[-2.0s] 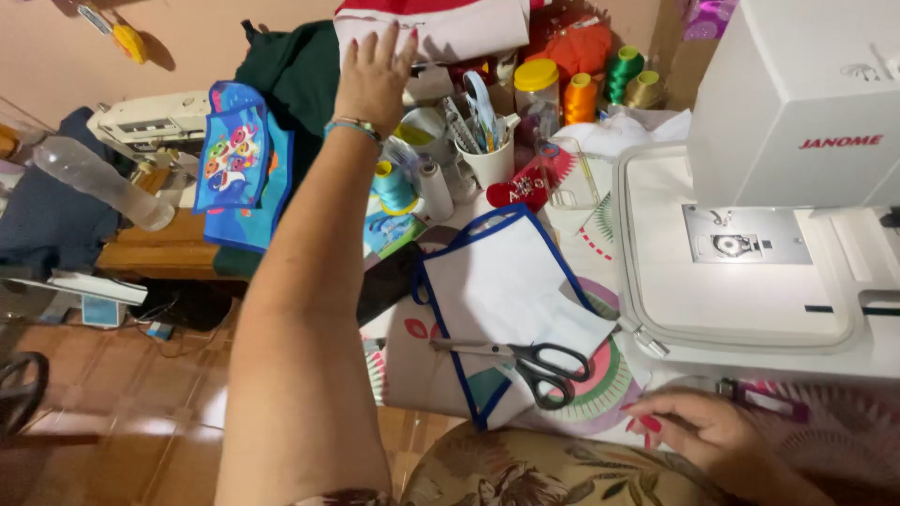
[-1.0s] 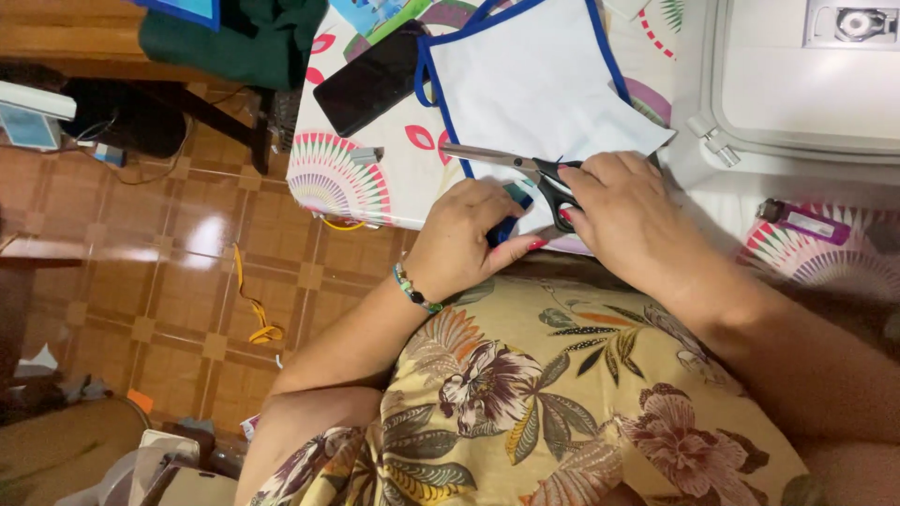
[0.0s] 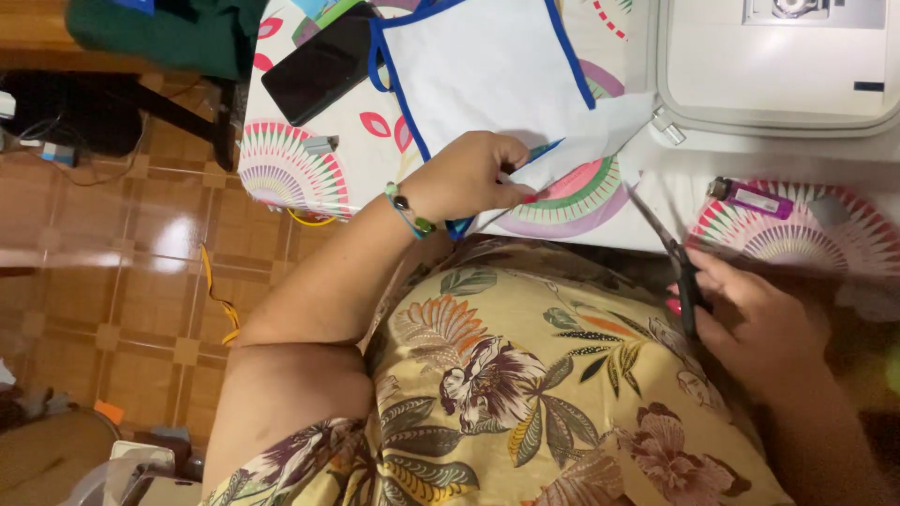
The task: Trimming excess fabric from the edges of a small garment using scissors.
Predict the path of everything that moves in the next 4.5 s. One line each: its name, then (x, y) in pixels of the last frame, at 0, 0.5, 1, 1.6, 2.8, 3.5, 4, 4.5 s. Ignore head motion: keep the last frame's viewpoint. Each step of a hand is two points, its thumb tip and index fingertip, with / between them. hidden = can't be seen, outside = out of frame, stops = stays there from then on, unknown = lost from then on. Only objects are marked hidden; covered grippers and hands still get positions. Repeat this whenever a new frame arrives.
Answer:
black-handled scissors: (672, 249) (613, 228) (616, 199) (588, 185) (562, 164) (595, 196) (585, 191) (595, 195)
blue-trimmed baby shark bib: (481, 91) (451, 80) (432, 68) (422, 68) (409, 69) (401, 63) stops
large white backing fabric piece: (591, 138) (552, 89) (534, 80) (533, 83) (533, 88) (576, 127) outside hidden
left hand: (534, 196)/(503, 185) (504, 166)/(515, 159) (497, 167)/(514, 147) (495, 170)/(515, 147) (507, 179)/(520, 177) (577, 151)/(543, 131) outside (404, 22)/(398, 3)
right hand: (696, 313)/(688, 249) (645, 286)/(639, 228) (649, 267)/(644, 201) (618, 244)/(617, 180) (603, 220)/(588, 163) (625, 239)/(610, 182) (628, 249)/(618, 191) (630, 259)/(629, 197)

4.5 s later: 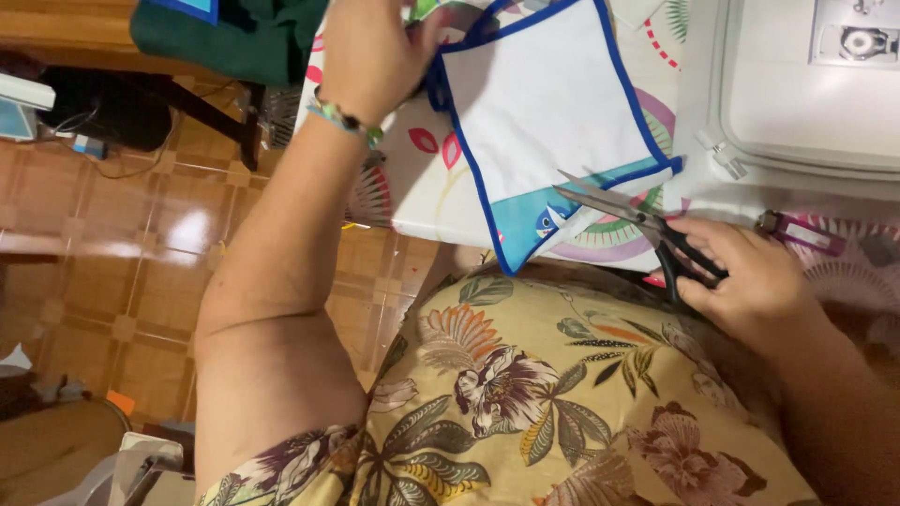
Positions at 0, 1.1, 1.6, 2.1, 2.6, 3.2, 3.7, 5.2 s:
black-handled scissors: (643, 219) (664, 251) (655, 247) (655, 243) (659, 251) (673, 316) (678, 316) (658, 290)
blue-trimmed baby shark bib: (548, 124) (548, 129) (551, 129) (552, 125) (549, 128) (551, 129) (560, 130) (567, 126)
small white fabric scrap: hidden hidden hidden hidden (593, 232) (599, 219) (605, 222) (613, 220)
left hand: (469, 42)/(466, 24) (581, 219)/(574, 217) (591, 222)/(579, 215) (594, 222)/(591, 208) (594, 221)/(585, 209) (586, 198)/(583, 205) (596, 206)/(591, 211) (605, 214)/(616, 193)
right hand: (674, 285)/(675, 223) (684, 317)/(695, 251) (671, 313)/(684, 250) (673, 307)/(680, 251) (664, 304)/(672, 248) (725, 371)/(678, 329) (725, 364)/(679, 327) (694, 333)/(651, 292)

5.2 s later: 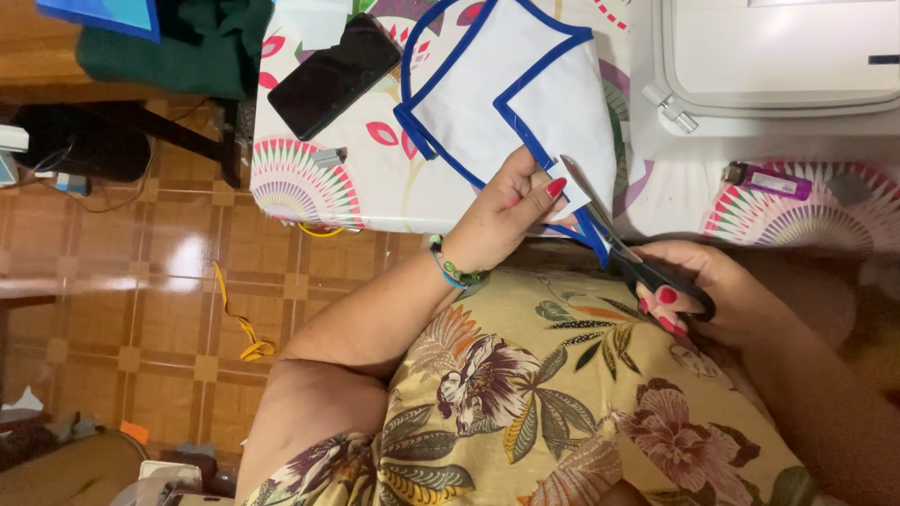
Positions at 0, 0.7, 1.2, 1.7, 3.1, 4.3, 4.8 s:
black-handled scissors: (623, 257) (616, 248) (642, 243) (640, 192) (724, 249) hidden hidden
blue-trimmed baby shark bib: (513, 105) (511, 108) (512, 114) (520, 113) (491, 124) stops
small white fabric scrap: (568, 193) (567, 196) (565, 201) (549, 186) hidden (309, 265) (303, 183)
left hand: (558, 187)/(568, 165) (557, 200)/(569, 175) (552, 196)/(566, 169) (541, 194)/(561, 175) (615, 209)/(638, 176) (317, 260)/(312, 267) (300, 224)/(296, 226)
right hand: (659, 295)/(619, 260) (650, 309)/(624, 252) (672, 309)/(628, 254) (649, 257)/(656, 200) (767, 317)/(742, 252) unknown

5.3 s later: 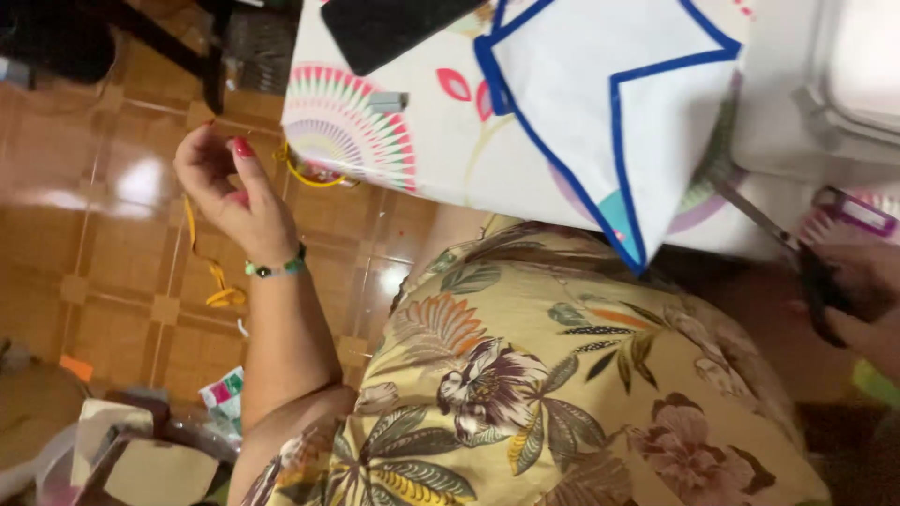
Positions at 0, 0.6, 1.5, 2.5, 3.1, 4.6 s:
black-handled scissors: (795, 250) (794, 272) (755, 274) (804, 285) (744, 277) (785, 259)
blue-trimmed baby shark bib: (612, 91) (605, 93) (585, 89) hidden (584, 129) (612, 123)
left hand: (243, 154)/(222, 140) (626, 135)/(618, 59) (551, 77)/(559, 61) unknown
right hand: (825, 308)/(827, 256) (822, 345)/(808, 284) (794, 340)/(773, 275) (816, 348)/(814, 295) (786, 346)/(767, 275) (817, 333)/(813, 270)

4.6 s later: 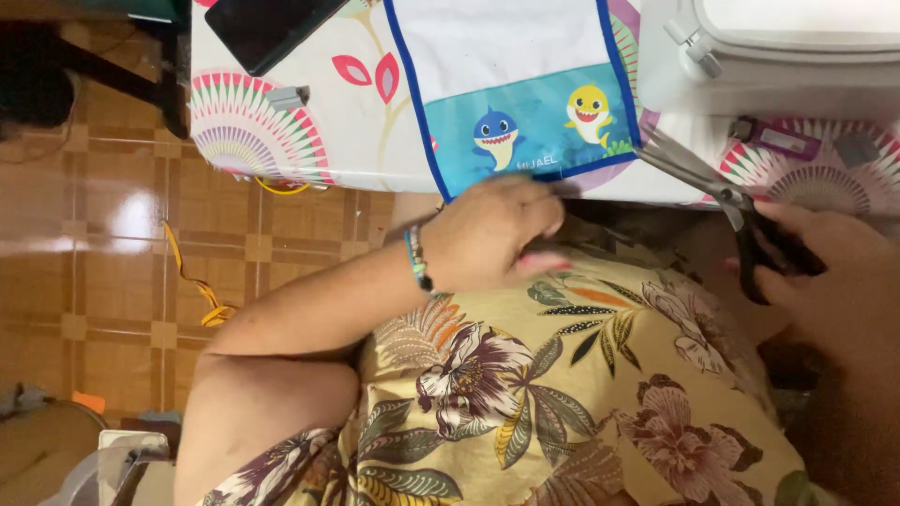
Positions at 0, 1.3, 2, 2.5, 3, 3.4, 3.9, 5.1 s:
black-handled scissors: (731, 197) (646, 179) (630, 174) (622, 176) (623, 176) (626, 183) (647, 187) (673, 169)
blue-trimmed baby shark bib: (513, 70) (502, 33) (510, 35) (511, 52) (508, 44) (508, 43) (508, 42) (513, 84)
left hand: (562, 245)/(549, 222) (601, 107)/(572, 117) (598, 112)/(564, 123) (560, 119)/(532, 137) (577, 116)/(551, 124) (579, 114)/(568, 122) (582, 118)/(565, 124) (325, 231)/(306, 254)
right hand: (767, 269)/(760, 205) (678, 238)/(668, 178) (670, 228)/(655, 172) (659, 235)/(647, 175) (662, 236)/(651, 176) (665, 237)/(654, 183) (692, 241)/(673, 190) (697, 239)/(695, 169)

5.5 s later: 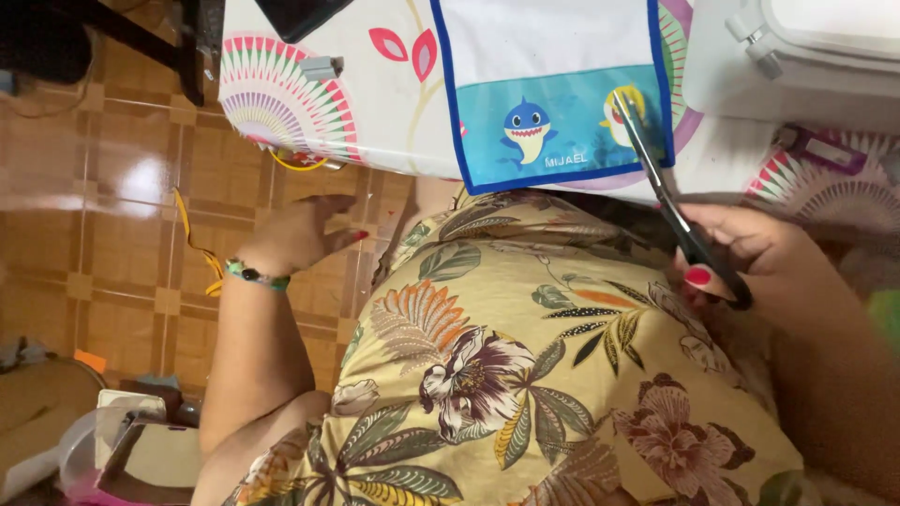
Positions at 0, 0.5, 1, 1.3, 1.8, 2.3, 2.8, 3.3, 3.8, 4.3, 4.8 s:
black-handled scissors: (672, 214) (697, 235) (677, 233) (672, 221) (660, 225) (657, 223) (657, 219) (653, 212) stops
blue-trimmed baby shark bib: (554, 70) (560, 61) (569, 8) outside (563, 13) stops
left hand: (361, 233)/(352, 197) (496, 143)/(489, 147) (560, 131)/(590, 76) (547, 137)/(564, 56) (598, 120)/(604, 90) (592, 98)/(594, 72) (600, 103)/(610, 95) (597, 102)/(610, 86) (595, 103)/(601, 100) (596, 107)/(610, 92) (597, 106)/(602, 92)
right hand: (686, 285)/(670, 220) (725, 304)/(680, 236) (708, 294)/(658, 240) (706, 282)/(657, 231) (693, 282)/(651, 235) (684, 281)/(651, 234) (689, 278)/(652, 229) (670, 273)/(650, 222) (670, 275)/(652, 224) (661, 271)/(648, 218) (668, 275)/(650, 219)

